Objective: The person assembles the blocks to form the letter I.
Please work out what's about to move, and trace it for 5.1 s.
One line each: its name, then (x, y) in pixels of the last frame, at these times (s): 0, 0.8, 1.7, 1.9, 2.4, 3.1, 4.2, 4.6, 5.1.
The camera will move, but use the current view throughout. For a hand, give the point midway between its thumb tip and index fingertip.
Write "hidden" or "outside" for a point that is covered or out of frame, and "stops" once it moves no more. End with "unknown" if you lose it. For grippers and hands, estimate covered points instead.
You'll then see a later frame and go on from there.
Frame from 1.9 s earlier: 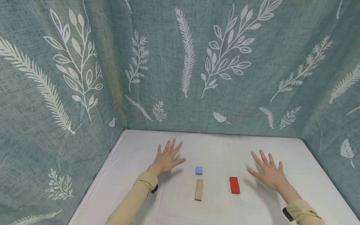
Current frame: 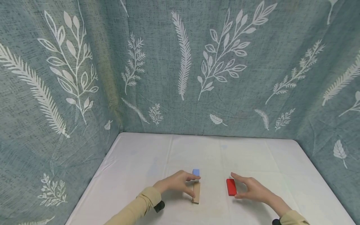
red rectangular block: (231, 187) (231, 187) (231, 187) (231, 187) (231, 187) (231, 186) (227, 184) (225, 184) (222, 188)
right hand: (223, 183) (223, 184) (223, 185) (223, 185) (223, 185) (223, 185) (219, 182) (218, 182) (214, 186)

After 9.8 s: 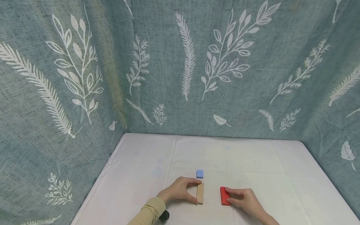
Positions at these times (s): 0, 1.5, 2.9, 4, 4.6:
long natural wood block: (200, 193) hidden (202, 190) (205, 171) (208, 167)

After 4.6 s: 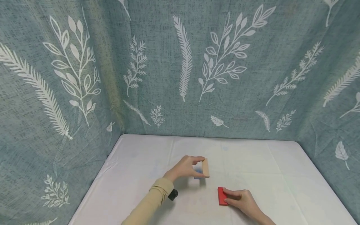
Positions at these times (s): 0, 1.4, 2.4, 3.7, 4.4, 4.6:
long natural wood block: (205, 167) (222, 171) (220, 176) (221, 178) stops
left hand: (198, 166) (213, 169) (212, 174) (213, 177) stops

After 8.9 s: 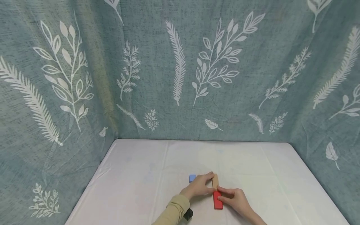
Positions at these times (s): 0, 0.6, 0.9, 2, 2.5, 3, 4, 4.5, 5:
left hand: (207, 179) (206, 179) (203, 177) (187, 172) (186, 176) stops

